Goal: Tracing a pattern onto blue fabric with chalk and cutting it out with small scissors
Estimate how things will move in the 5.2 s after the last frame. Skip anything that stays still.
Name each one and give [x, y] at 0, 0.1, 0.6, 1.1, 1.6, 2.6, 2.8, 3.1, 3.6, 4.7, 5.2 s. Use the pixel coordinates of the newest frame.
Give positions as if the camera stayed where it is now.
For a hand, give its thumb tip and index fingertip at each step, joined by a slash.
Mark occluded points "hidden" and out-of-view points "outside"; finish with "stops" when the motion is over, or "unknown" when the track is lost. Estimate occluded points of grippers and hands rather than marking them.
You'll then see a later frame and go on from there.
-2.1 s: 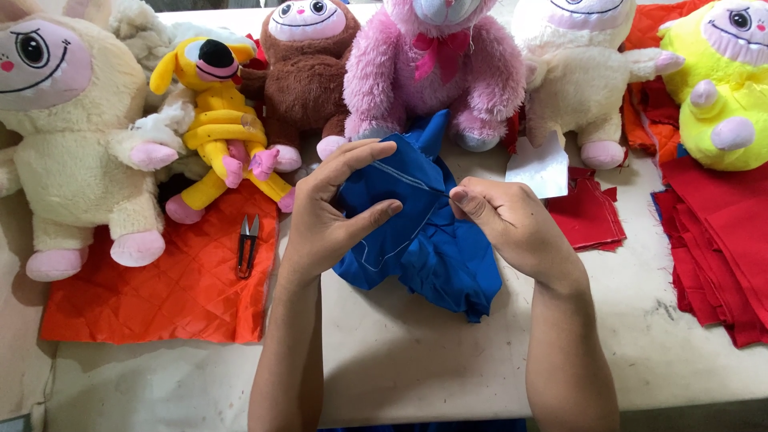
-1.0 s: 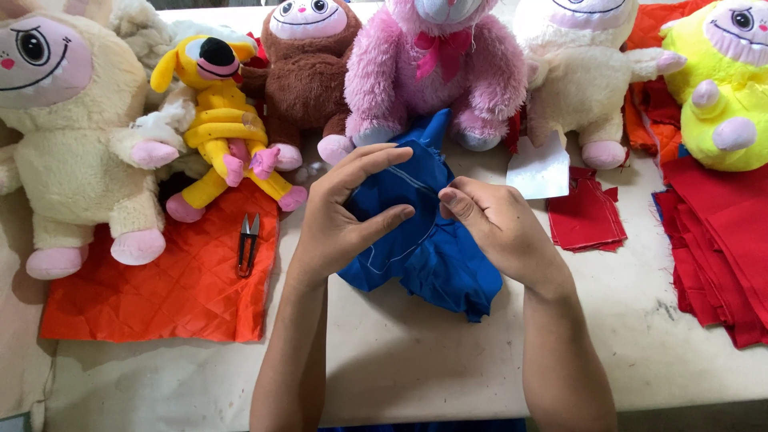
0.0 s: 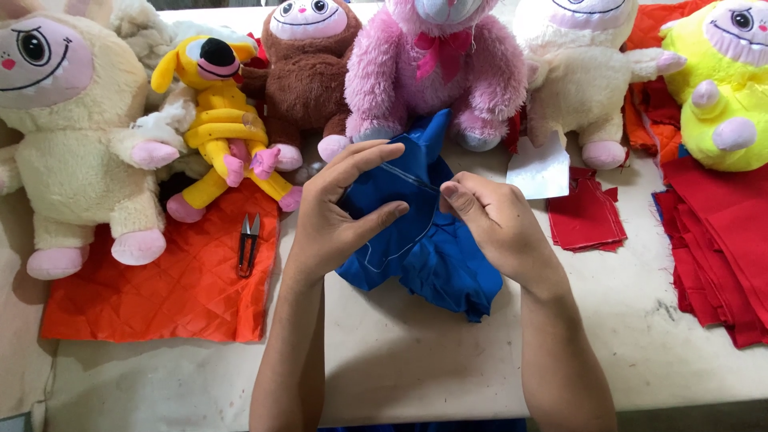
blue fabric with chalk outline: [418, 222] [418, 222] [423, 230] [424, 231] [421, 228] [423, 233] [423, 232] [425, 236] [425, 237] [423, 222] [423, 217]
left hand: [409, 205]/[398, 145] [408, 202]/[394, 142] [424, 216]/[422, 156] [426, 215]/[424, 157] [419, 211]/[411, 147] [430, 216]/[426, 154] [426, 214]/[422, 152] [432, 219]/[431, 157] [438, 223]/[435, 157] [438, 235]/[417, 129] [435, 223]/[418, 128]

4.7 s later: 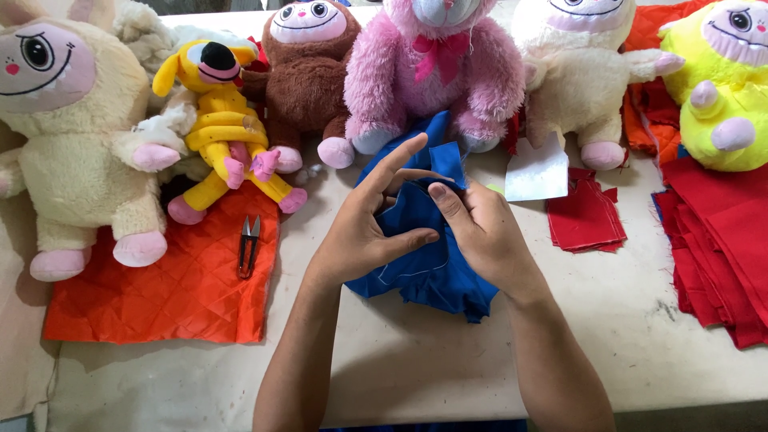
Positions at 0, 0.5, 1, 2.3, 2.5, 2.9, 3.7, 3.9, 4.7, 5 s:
blue fabric with chalk outline: [420, 223] [420, 218] [423, 229] [412, 304] [412, 295] [434, 233] [426, 197] [407, 195] [438, 197] [420, 172]
red-handled thread snips: [432, 186] [437, 192] [493, 184] [493, 151] [478, 184] [511, 150] [502, 166] [454, 185] [529, 153] [499, 171]
small blue fabric scrap: hidden hidden hidden [435, 113] [423, 136] [423, 136] hidden hidden hidden hidden
left hand: [435, 236]/[413, 131] [432, 224]/[415, 130] [422, 196]/[424, 168] [436, 282]/[438, 277] [435, 249]/[439, 242] [426, 212]/[402, 184] [364, 165]/[377, 170] [375, 170]/[369, 145] [396, 175]/[409, 183] [375, 171]/[377, 190]
right hand: [441, 179]/[437, 220] [452, 173]/[445, 221] [456, 191]/[452, 168] [465, 164]/[471, 148] [445, 204]/[446, 180] [504, 167]/[513, 125] [472, 166]/[476, 174] [422, 198]/[426, 165] [488, 153]/[499, 145] [473, 178]/[470, 160]

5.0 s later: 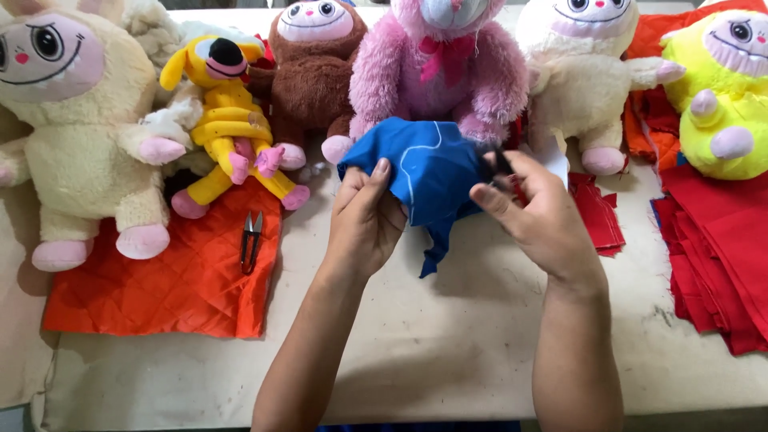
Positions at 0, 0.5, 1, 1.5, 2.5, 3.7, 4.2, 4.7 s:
blue fabric with chalk outline: [422, 174] [440, 190] [418, 176] stops
red-handled thread snips: [500, 174] [543, 160] [459, 227] [456, 216] [453, 215] [451, 210] [456, 208] [444, 207]
left hand: [379, 172]/[380, 190] [400, 170]/[415, 159] [367, 163]/[376, 140] [379, 170]/[384, 139] [377, 171]/[380, 134] [420, 201]/[392, 146] [417, 190]/[391, 139] [422, 192]/[391, 138]
right hand: [476, 181]/[473, 163] [505, 167]/[508, 151] [466, 213]/[469, 255] [471, 207]/[474, 247] [470, 195]/[466, 246] [468, 194]/[466, 245] [467, 190]/[466, 238] [458, 197]/[457, 242]

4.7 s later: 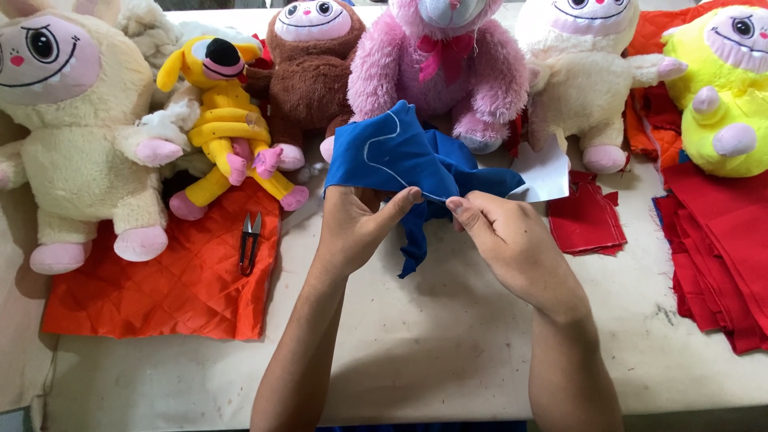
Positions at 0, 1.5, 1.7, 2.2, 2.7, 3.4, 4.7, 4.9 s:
left hand: [422, 190]/[391, 134] [417, 191]/[399, 144] [422, 195]/[402, 141] [422, 195]/[396, 137] [422, 195]/[394, 137] [421, 198]/[394, 138] [417, 206]/[414, 161] [423, 208]/[419, 159]

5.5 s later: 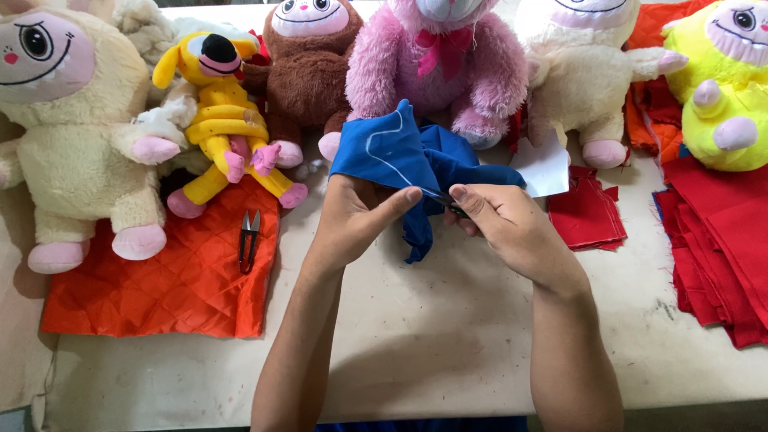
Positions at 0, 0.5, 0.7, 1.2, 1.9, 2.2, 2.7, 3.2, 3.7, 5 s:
red-handled thread snips: [452, 205] [444, 204] [442, 205] [441, 205] [443, 205] [441, 203] [443, 202] [439, 199] [437, 198] [466, 204]
left hand: [416, 192]/[403, 142] [412, 187]/[408, 156] [402, 185]/[404, 168] [393, 170]/[396, 160] [395, 176]/[398, 158] [407, 174]/[406, 148] [402, 179]/[400, 157] [405, 180]/[403, 157] [407, 176]/[402, 146] [399, 165]/[414, 184]
right hand: [458, 180]/[453, 230] [451, 182]/[445, 228] [452, 185]/[447, 229] [454, 187]/[448, 232] [455, 187]/[450, 232] [452, 184]/[451, 232] [453, 185]/[457, 235] [447, 182]/[451, 230] [448, 184]/[447, 232] [471, 169]/[471, 225]

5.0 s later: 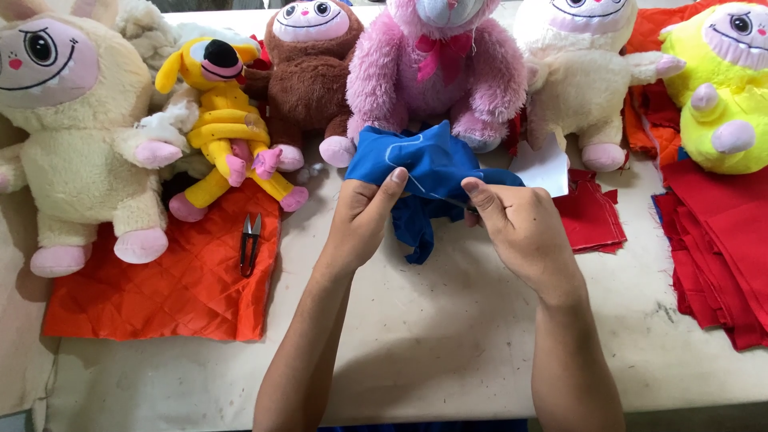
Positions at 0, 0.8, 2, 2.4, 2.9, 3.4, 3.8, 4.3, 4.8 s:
blue fabric with chalk outline: [427, 174] [426, 177] [440, 173] [442, 173] [446, 171] stops
red-handled thread snips: [466, 208] [530, 207] [530, 152] [468, 214] [471, 213] [469, 213] [455, 208] [449, 205] [448, 203]
left hand: [399, 170]/[414, 188] [404, 178]/[407, 187] [432, 195]/[440, 171] [435, 199]/[435, 167] [438, 202]/[436, 165] [434, 204]/[437, 160] [438, 204]/[437, 155] [434, 203]/[430, 148] [434, 202]/[432, 148]
right hand: [471, 174]/[471, 229] [498, 212]/[495, 207] [504, 157]/[505, 140] [483, 205]/[492, 253] [486, 205]/[504, 252] [489, 206]/[500, 255] [466, 196]/[475, 235] [462, 187]/[443, 225] [464, 184]/[446, 224]

